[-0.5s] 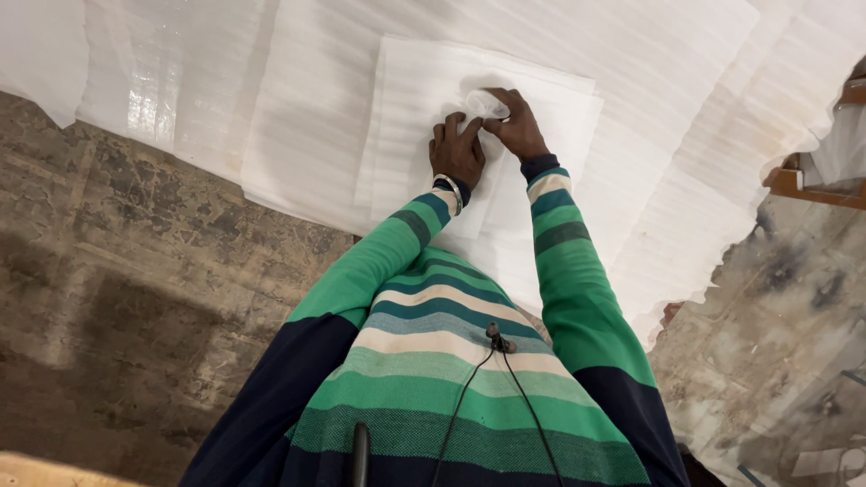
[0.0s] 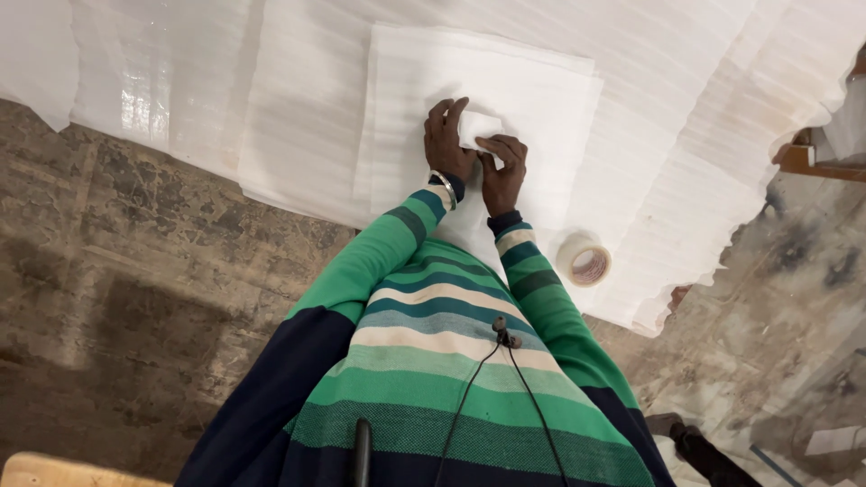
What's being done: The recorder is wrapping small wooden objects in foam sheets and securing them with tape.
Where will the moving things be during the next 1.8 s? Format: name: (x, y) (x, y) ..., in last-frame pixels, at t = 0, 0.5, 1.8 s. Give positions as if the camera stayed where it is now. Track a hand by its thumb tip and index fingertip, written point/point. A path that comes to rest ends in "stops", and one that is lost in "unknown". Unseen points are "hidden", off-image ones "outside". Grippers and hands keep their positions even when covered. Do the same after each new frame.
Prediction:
roll of clear tape: (585, 260) (585, 260) (610, 250)
left hand: (467, 142)/(463, 101) (474, 133)/(467, 111) (471, 146)/(466, 119)
right hand: (479, 154)/(478, 140) (480, 159)/(476, 146) (615, 262)/(622, 259)

